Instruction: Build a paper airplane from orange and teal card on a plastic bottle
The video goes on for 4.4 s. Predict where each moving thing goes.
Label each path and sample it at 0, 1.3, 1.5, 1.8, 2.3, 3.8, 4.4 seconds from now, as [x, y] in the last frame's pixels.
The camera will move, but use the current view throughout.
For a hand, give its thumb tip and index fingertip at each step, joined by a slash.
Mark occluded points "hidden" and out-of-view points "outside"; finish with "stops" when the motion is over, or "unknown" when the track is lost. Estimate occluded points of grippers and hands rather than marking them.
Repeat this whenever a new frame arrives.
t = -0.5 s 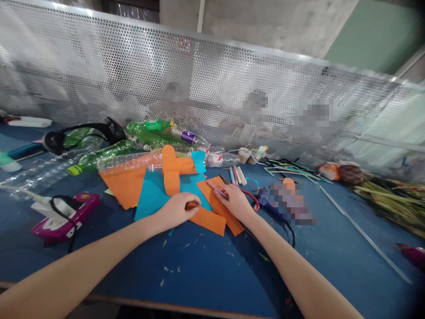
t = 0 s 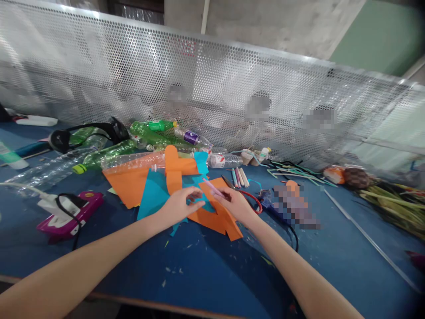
pink marker pen: [215, 190] [208, 196] [207, 198] [208, 202] [236, 175] [230, 176] [230, 176]
blue hot glue gun: [274, 208] [274, 208] [274, 208] [274, 208] [274, 208] [272, 202] [277, 175]
left hand: [204, 203]/[205, 196] [201, 198]/[203, 197] [200, 200]/[204, 198] [203, 203]/[206, 202] [184, 173]/[185, 162] [162, 166]/[162, 161] [172, 167]/[166, 164]
right hand: [214, 195]/[213, 195] [215, 196]/[212, 198] [214, 199]/[212, 201] [216, 201]/[215, 205] [239, 183]/[234, 175] [265, 203]/[266, 198] [272, 187]/[277, 177]

